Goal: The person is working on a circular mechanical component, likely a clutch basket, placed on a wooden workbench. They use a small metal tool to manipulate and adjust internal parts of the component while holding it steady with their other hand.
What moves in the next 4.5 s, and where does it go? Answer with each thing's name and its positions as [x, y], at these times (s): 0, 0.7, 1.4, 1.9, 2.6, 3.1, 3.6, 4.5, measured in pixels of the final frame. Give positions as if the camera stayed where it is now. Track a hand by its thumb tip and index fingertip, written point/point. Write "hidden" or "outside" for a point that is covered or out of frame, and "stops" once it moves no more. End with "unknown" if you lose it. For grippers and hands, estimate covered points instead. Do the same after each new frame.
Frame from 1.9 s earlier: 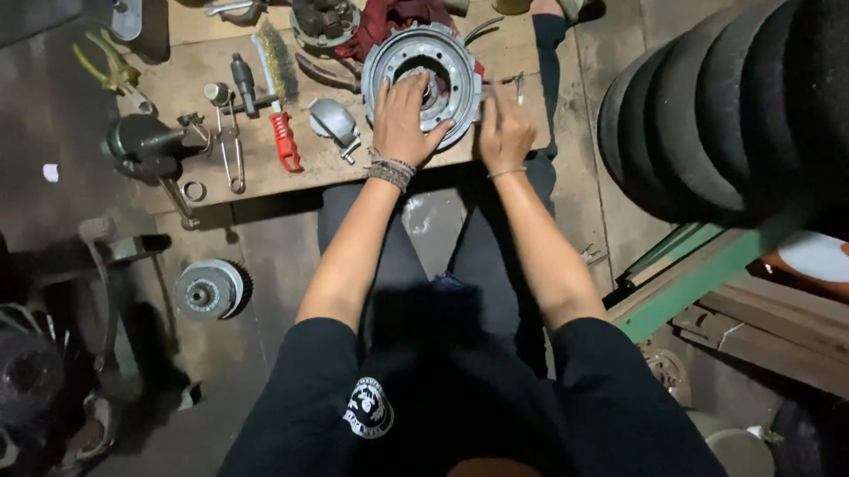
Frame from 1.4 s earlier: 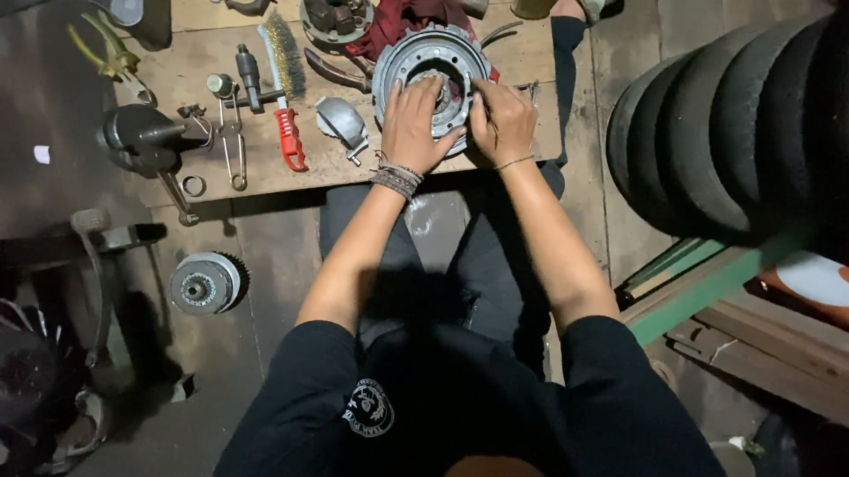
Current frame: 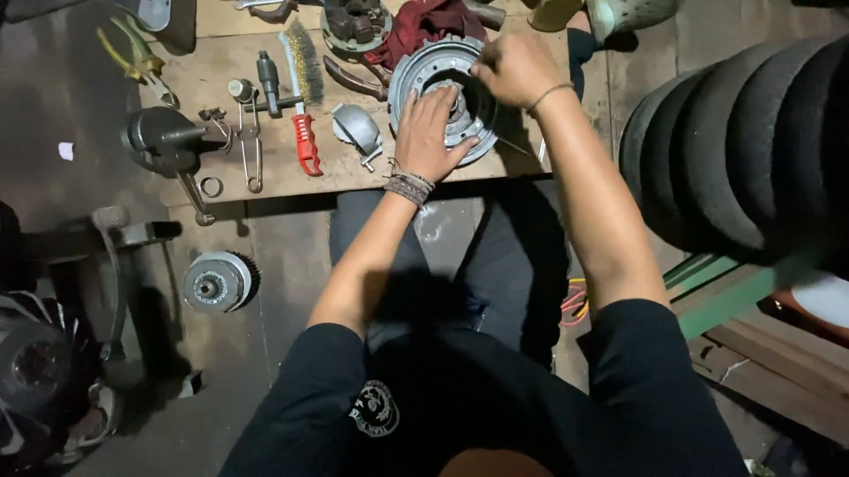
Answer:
small thin metal hand tool: [478, 64] [509, 82] [476, 89] [476, 71] [479, 65] [476, 74] [479, 70] [484, 64]
right hand: [470, 64]/[481, 68] [494, 76]/[487, 72] [477, 107]/[475, 88] [472, 72]/[472, 79] [473, 69]/[478, 70] [471, 78]/[474, 75] [475, 71]/[473, 73] [478, 66]/[484, 82]

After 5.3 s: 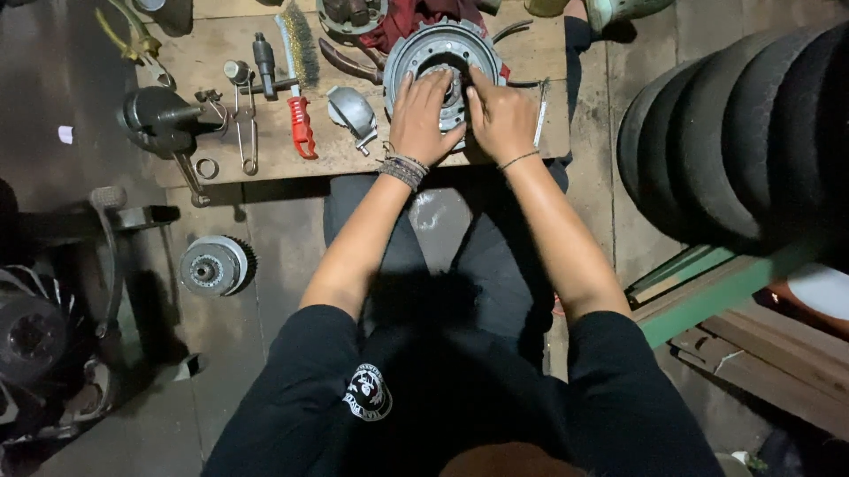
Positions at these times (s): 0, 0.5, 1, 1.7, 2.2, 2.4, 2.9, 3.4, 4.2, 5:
small thin metal hand tool: [471, 72] [480, 74] [489, 76] [526, 89] [548, 97] [555, 96] [553, 92] [542, 81] [555, 79] [526, 79]
right hand: [472, 88]/[469, 67] [470, 96]/[470, 68] [486, 76]/[478, 61] [504, 106]/[509, 81] [544, 89]/[541, 125] [551, 83]/[540, 114] [547, 79]/[531, 72] [527, 66]/[513, 62] [546, 68]/[527, 63] [515, 68]/[501, 71]

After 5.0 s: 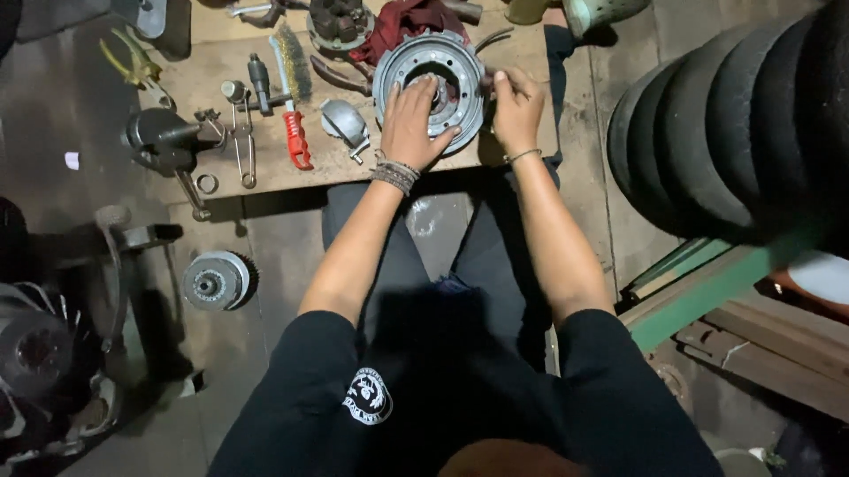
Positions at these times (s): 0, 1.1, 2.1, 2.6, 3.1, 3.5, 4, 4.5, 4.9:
small thin metal hand tool: [511, 83] [452, 71] [453, 31] [462, 72] [476, 46] [479, 53] [474, 63] stops
right hand: [500, 73]/[487, 77] [456, 75]/[439, 65] [454, 29]/[440, 31] [455, 66]/[441, 57] [466, 43]/[451, 45] [469, 51]/[453, 54] [464, 60]/[452, 58] stops

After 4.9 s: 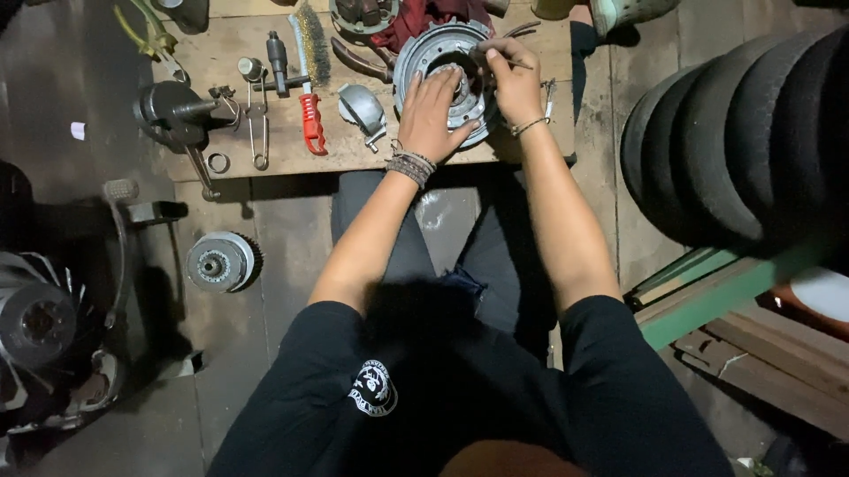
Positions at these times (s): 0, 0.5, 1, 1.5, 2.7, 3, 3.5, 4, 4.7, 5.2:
small thin metal hand tool: [504, 58] [509, 61] [495, 50] [503, 49] [492, 69] [486, 72] [498, 65] [492, 61] [507, 61] [554, 92]
right hand: [490, 49]/[478, 47] [496, 49]/[487, 37] [490, 47]/[476, 38] [490, 43]/[478, 38] [486, 62]/[478, 48] [480, 67]/[472, 50] [488, 56]/[476, 51] [485, 53]/[473, 51] [499, 49]/[486, 48] [546, 76]/[541, 67]

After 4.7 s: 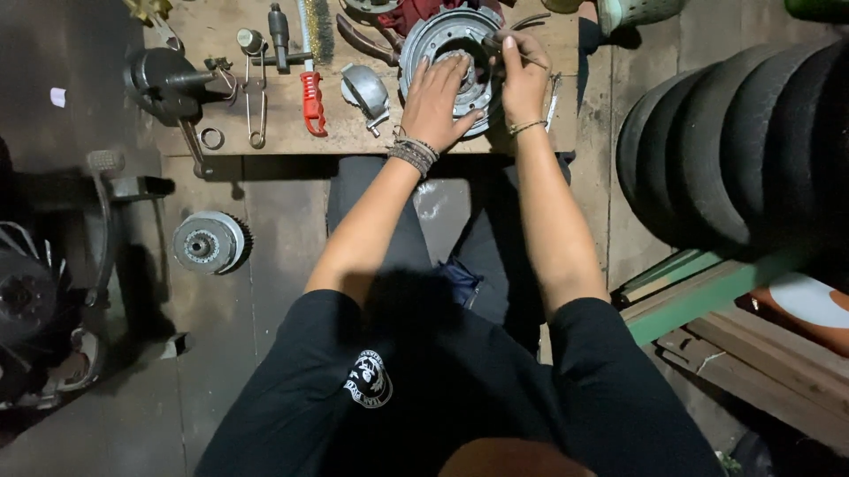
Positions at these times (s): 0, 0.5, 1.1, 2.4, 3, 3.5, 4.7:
small thin metal hand tool: [516, 52] [559, 87] [554, 80] [479, 58] [453, 53] [455, 51] [486, 59]
left hand: [483, 110]/[467, 56] [482, 110]/[465, 57] [481, 111]/[465, 57] [462, 117]/[440, 66] [456, 116]/[440, 67] [456, 116]/[441, 67] [457, 113]/[447, 80]
right hand: [508, 39]/[495, 37] [552, 70]/[548, 61] [546, 67]/[539, 59] [471, 41]/[460, 35] [459, 68]/[447, 56] [459, 69]/[449, 55] [477, 44]/[466, 38]

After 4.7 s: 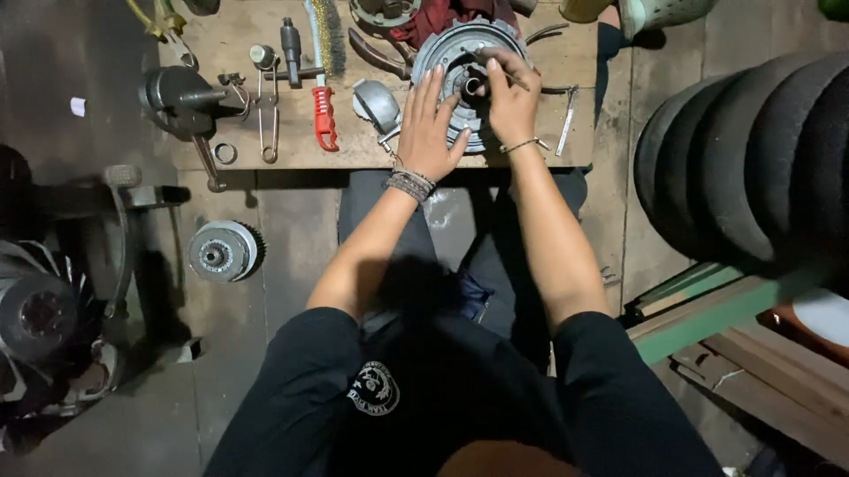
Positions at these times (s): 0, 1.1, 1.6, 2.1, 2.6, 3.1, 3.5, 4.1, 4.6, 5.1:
small thin metal hand tool: [501, 72] hidden [478, 62] [453, 75] [453, 41] [452, 10] [496, 42] [458, 69] [465, 52] [472, 34]
left hand: [470, 126]/[461, 91] [469, 125]/[458, 105] [473, 128]/[461, 110] [466, 130]/[453, 80] [471, 124]/[460, 89] [467, 124]/[453, 108] [467, 126]/[455, 111] [462, 132]/[449, 117] [460, 131]/[439, 102] [466, 129]/[452, 116]

